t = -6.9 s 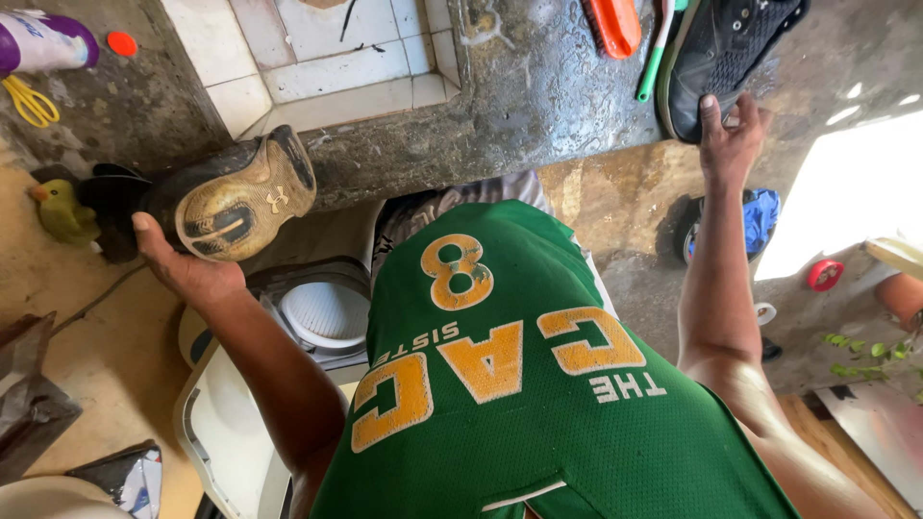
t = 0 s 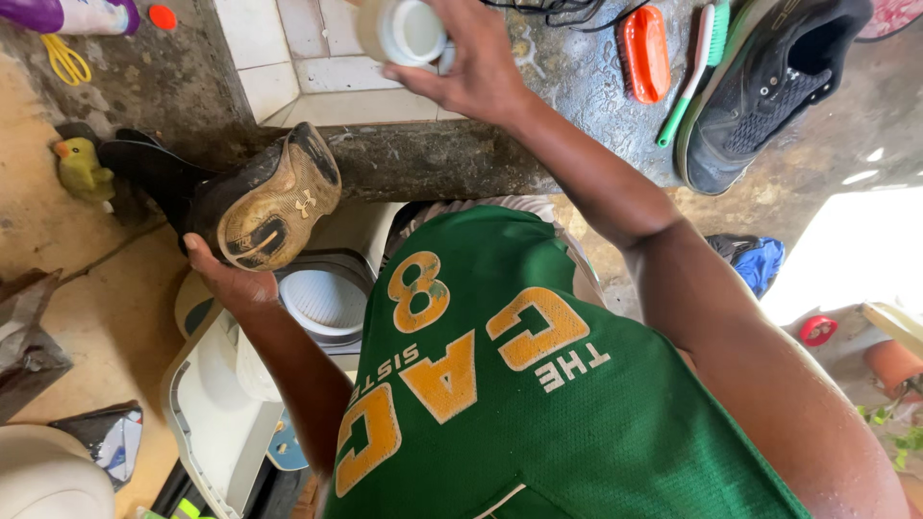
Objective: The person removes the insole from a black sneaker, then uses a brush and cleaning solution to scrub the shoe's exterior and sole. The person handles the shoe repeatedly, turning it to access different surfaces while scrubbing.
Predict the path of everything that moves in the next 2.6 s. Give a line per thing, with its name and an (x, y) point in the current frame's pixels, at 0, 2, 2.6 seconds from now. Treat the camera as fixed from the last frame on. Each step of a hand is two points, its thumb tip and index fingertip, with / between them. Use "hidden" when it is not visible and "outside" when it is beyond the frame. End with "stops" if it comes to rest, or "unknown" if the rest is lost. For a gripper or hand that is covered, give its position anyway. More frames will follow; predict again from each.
left hand: (181, 241)/(208, 207) (177, 221)/(198, 198) (201, 233)/(218, 212)

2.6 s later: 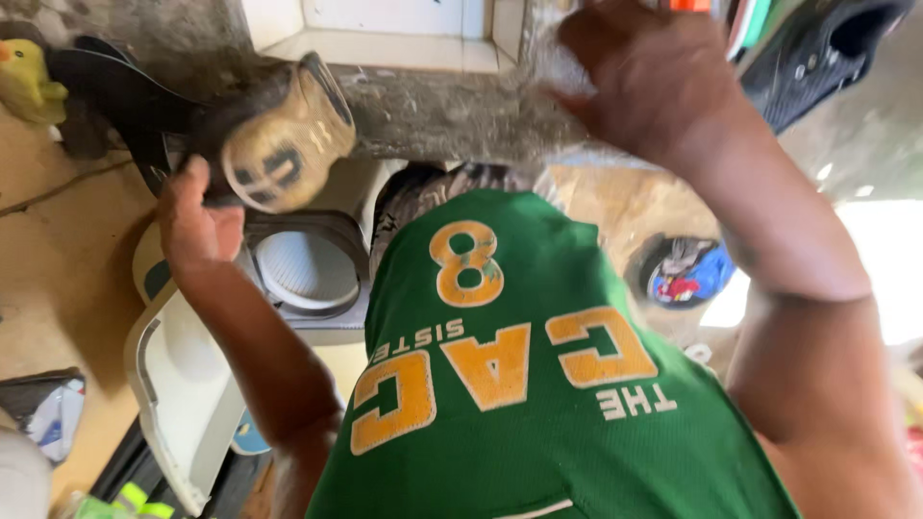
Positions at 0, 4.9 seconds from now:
black sneaker with tan sole: (274, 140) (365, 98)
left hand: (191, 163)/(206, 145) (404, 129)/(393, 123)

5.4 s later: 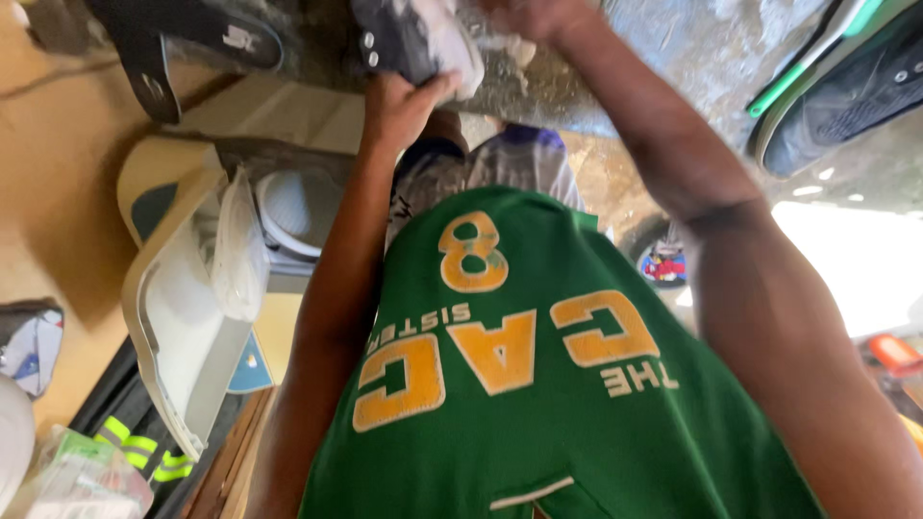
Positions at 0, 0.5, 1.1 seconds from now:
black sneaker with tan sole: (418, 39) (410, 42) (420, 69)

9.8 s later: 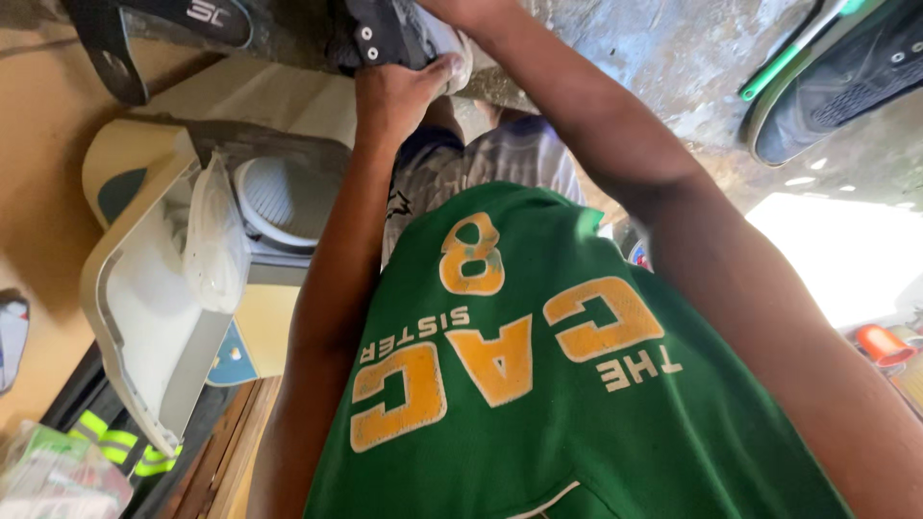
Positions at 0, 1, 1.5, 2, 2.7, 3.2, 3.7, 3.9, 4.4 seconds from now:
black sneaker with tan sole: (401, 35) (384, 53) (383, 53) (361, 75) (414, 63) (443, 45) (395, 18) (384, 24) (362, 7)
orange scrub brush: hidden hidden hidden (550, 50) (459, 44) (492, 12) outside (509, 10) (503, 11)
left hand: (454, 62)/(410, 26) (425, 83)/(395, 43) (429, 79)/(403, 45) (377, 87)/(367, 48) (470, 113)/(437, 60) (485, 90)/(449, 121) (464, 104)/(413, 74) (421, 109)/(391, 63) outside

